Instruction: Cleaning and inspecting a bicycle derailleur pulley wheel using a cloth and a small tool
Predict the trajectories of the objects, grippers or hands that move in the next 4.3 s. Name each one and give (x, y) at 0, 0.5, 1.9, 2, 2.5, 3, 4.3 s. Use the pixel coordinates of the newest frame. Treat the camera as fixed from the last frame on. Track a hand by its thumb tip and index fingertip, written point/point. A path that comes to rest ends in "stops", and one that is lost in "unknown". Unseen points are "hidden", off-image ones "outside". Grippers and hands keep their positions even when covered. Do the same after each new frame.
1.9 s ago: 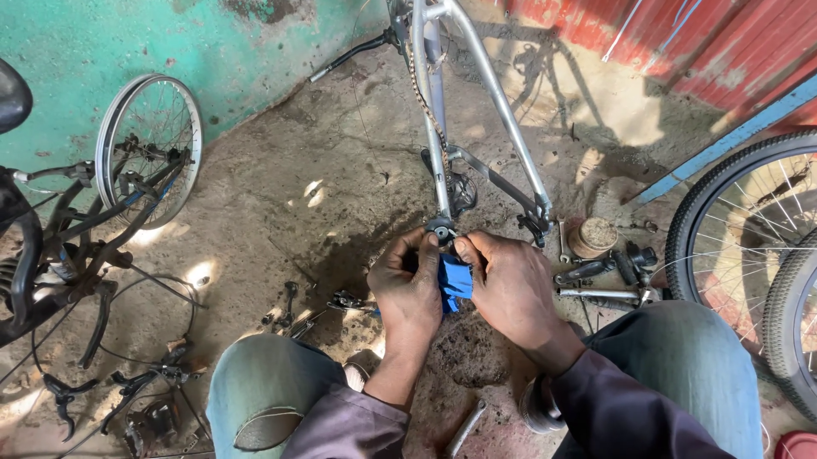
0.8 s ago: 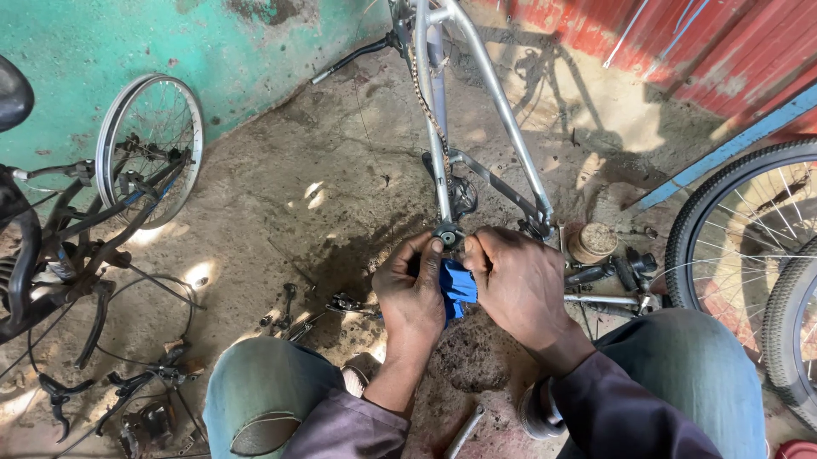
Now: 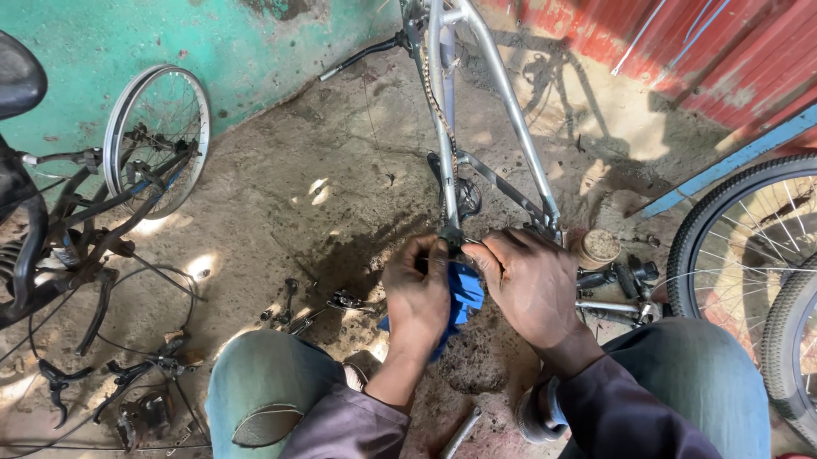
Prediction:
small dark pulley wheel: (452, 238) (461, 240) (425, 229) (433, 231) (446, 234) (472, 249) (440, 247)
blue cloth: (462, 295) (461, 311) (440, 294) (445, 281) (478, 284) (486, 285) (470, 292)
thin metal pick tool: (471, 240) (478, 250) (513, 264) (500, 266) (547, 246) (543, 235) (526, 253)
left hand: (440, 243)/(450, 250) (454, 243)/(458, 254) (420, 232)/(423, 233) (434, 232)/(433, 232) (435, 236)/(446, 240) (464, 250)/(470, 249) (432, 243)/(441, 251)
right hand: (465, 247)/(494, 270) (465, 251)/(488, 270) (479, 261)/(470, 276) (446, 280)/(454, 272) (497, 237)/(491, 238) (483, 241)/(482, 229) (467, 253)/(473, 247)

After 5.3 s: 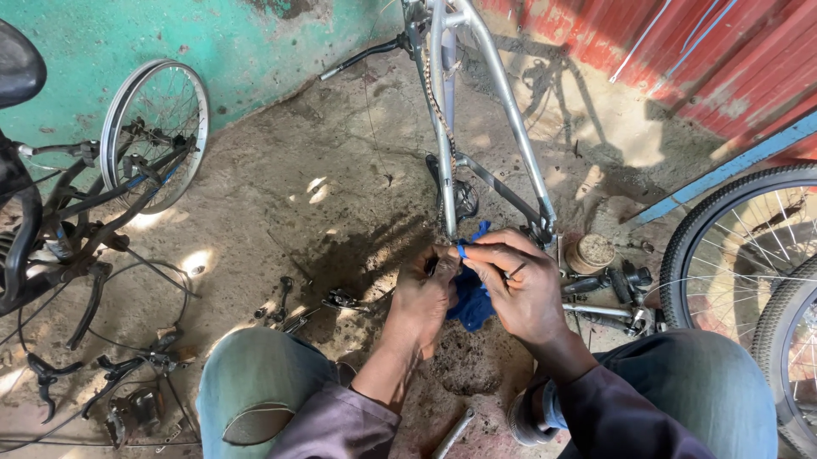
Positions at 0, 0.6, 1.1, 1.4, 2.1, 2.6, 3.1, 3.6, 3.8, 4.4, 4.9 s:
small dark pulley wheel: (446, 254) (452, 251) (457, 252) (458, 251) (459, 252) stops
blue cloth: (471, 293) (466, 288) (472, 300) (471, 293) (470, 311) (476, 281) (480, 294) (465, 300) (470, 290) (475, 302) (478, 285)
thin metal pick tool: (514, 272) (527, 263) (524, 262) (521, 261) (517, 267) (528, 267) (530, 251) (519, 271) (526, 253) (508, 272) (529, 252)
left hand: (451, 250)/(457, 265) (445, 258)/(457, 265) (453, 259)/(460, 267) (453, 257)/(460, 268) (461, 297)/(467, 295) (459, 261)/(466, 268) (466, 253)/(464, 266) (453, 277)/(458, 273) (461, 262)/(465, 266) (457, 271)/(464, 272) (462, 259)/(469, 268)
right hand: (462, 260)/(457, 254) (474, 264)/(471, 254) (470, 255)/(469, 248) (466, 258)/(466, 248) (475, 270)/(471, 271) (475, 254)/(468, 248) (473, 260)/(471, 253) (469, 259)/(463, 256) (474, 252)/(473, 250) (474, 257)/(468, 258) (473, 260)/(470, 249)

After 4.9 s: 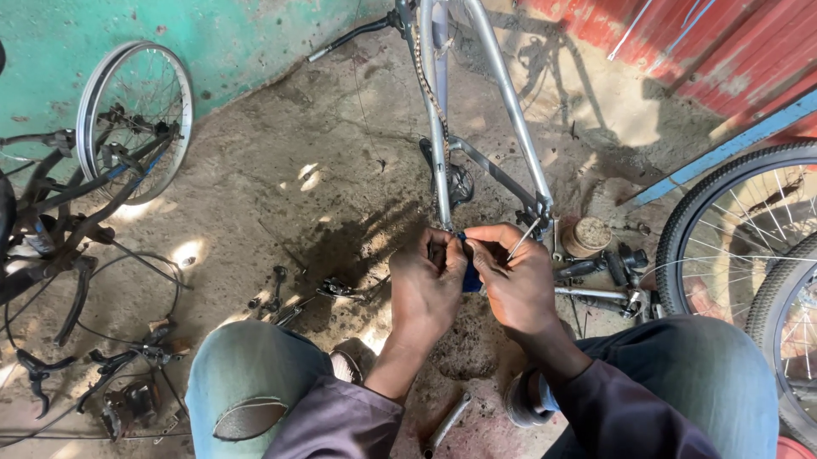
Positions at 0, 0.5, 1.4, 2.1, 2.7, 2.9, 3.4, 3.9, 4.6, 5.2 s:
small dark pulley wheel: (457, 237) (454, 238) (448, 240) (427, 255) (452, 251) (475, 238) (453, 236) (458, 232) (457, 235) (462, 240)
blue cloth: (471, 272) (477, 295) (466, 289) (466, 292) (462, 293) (458, 297) (561, 256) (473, 277) (476, 258) (476, 288)
thin metal pick tool: (523, 237) (506, 253) (545, 242) (522, 265) (522, 242) (545, 239) (500, 272) (529, 244) stops
left hand: (454, 245)/(462, 254) (460, 262)/(462, 262) (456, 234)/(457, 260) (409, 224)/(430, 246) (402, 212)/(430, 226) (401, 228)/(421, 230) (441, 236)/(456, 247) (456, 240)/(468, 244) (460, 250)/(462, 238) (458, 251)/(468, 251)
right hand: (466, 246)/(462, 235) (473, 247)/(464, 247) (484, 234)/(481, 235) (473, 258)/(458, 253) (448, 261)/(452, 260) (478, 249)/(485, 250) (469, 255)/(457, 243) (478, 236)/(474, 228) (476, 235)/(474, 233) (477, 240)/(477, 236)

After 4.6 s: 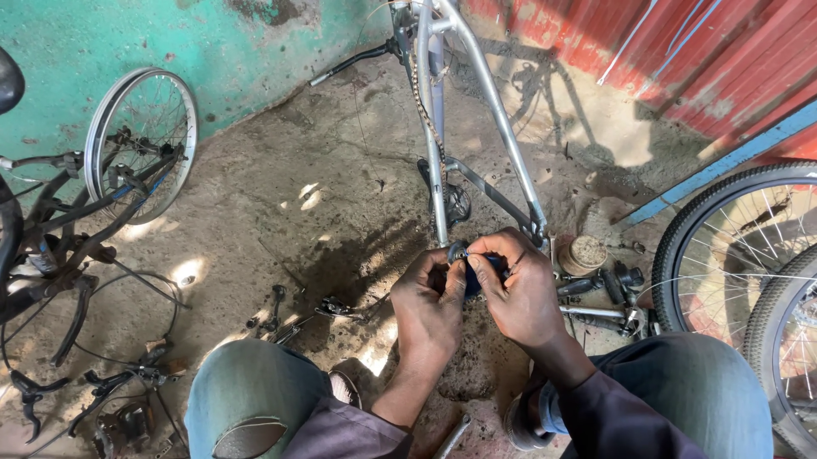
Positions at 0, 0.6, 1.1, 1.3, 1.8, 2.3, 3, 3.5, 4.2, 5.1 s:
blue cloth: (475, 275) (475, 304) (469, 285) (480, 282) (463, 287) (474, 296) (472, 279) (473, 290) (479, 311) (468, 282)
thin metal pick tool: (517, 260) (521, 263) (497, 297) (536, 263) (530, 269) (530, 274) (537, 261) (533, 259) (526, 265) (559, 243)
left hand: (460, 267)/(461, 256) (457, 269)/(467, 268) (454, 285)/(460, 284) (463, 277)/(469, 274) (451, 255)/(464, 256) (456, 262)/(469, 250) (453, 273)/(461, 259) (450, 255)/(460, 239) (455, 256)/(467, 242) (454, 260)/(467, 260)
right hand: (475, 253)/(473, 251) (476, 257)/(476, 253) (467, 265)/(460, 268) (471, 255)/(471, 249) (473, 255)/(476, 246) (475, 252)/(474, 245) (473, 254)/(466, 247) (477, 246)/(477, 241) (472, 241)/(476, 241) (493, 235)/(497, 235)

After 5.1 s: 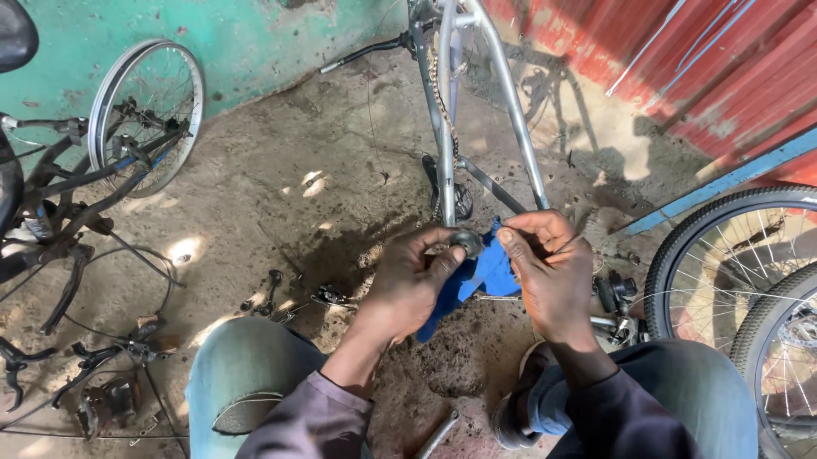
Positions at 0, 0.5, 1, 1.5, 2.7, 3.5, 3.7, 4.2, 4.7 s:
small dark pulley wheel: (465, 244) (451, 241) (444, 241) (453, 238) (463, 235) (465, 237) (467, 232) (459, 248) (460, 243)
blue cloth: (475, 277) (474, 282) (461, 288) (464, 302) (478, 306) (473, 310) (474, 306) (483, 306) (472, 312)
thin metal pick tool: (567, 244) (543, 261) hidden hidden hidden hidden hidden hidden hidden
left hand: (463, 254)/(475, 255) (446, 251)/(454, 260) (440, 248)/(444, 260) (454, 246)/(454, 262) (463, 238)/(468, 248) (461, 251)/(462, 235) (462, 245)/(475, 228) (444, 264)/(469, 247) (456, 258)/(467, 232)
right hand: (502, 232)/(506, 232) (522, 226)/(506, 228) (486, 272)/(499, 289) (478, 258)/(477, 244) (493, 258)/(479, 234) (495, 255)/(479, 237) (497, 255)/(484, 235) (495, 250)/(474, 254) (493, 256)/(474, 246)

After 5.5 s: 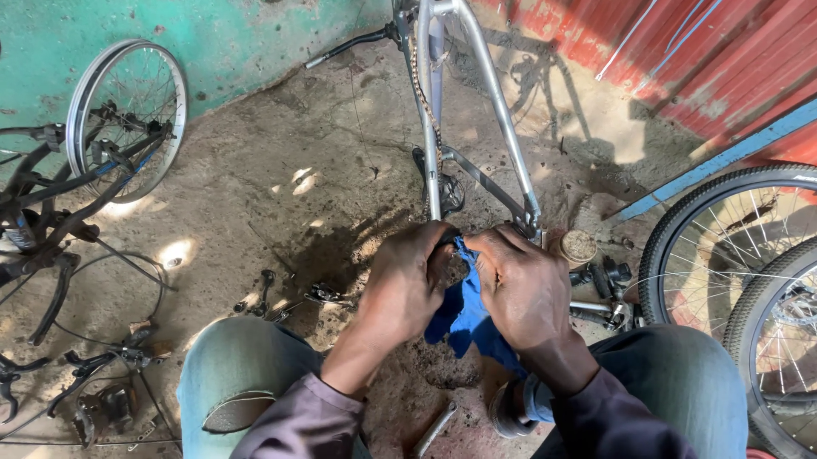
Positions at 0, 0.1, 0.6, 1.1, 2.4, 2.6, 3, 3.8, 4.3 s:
blue cloth: (467, 306) (466, 304) (469, 306) (464, 297) (464, 288) (463, 289) (470, 285) (473, 270) (451, 299)
left hand: (442, 252)/(454, 237) (437, 254)/(453, 237) (446, 262)/(454, 248) (455, 239)/(464, 252) (428, 283)/(458, 261) (450, 261)/(450, 282) (445, 245)/(455, 262) (447, 253)/(464, 256) (445, 238)/(465, 231)
right hand: (483, 246)/(464, 246) (482, 245)/(458, 247) (480, 248)/(464, 257) (485, 251)/(468, 243) (497, 248)/(476, 259) (493, 246)/(496, 242) (497, 238)/(498, 233) (483, 224)/(480, 229) (495, 269)/(498, 236)

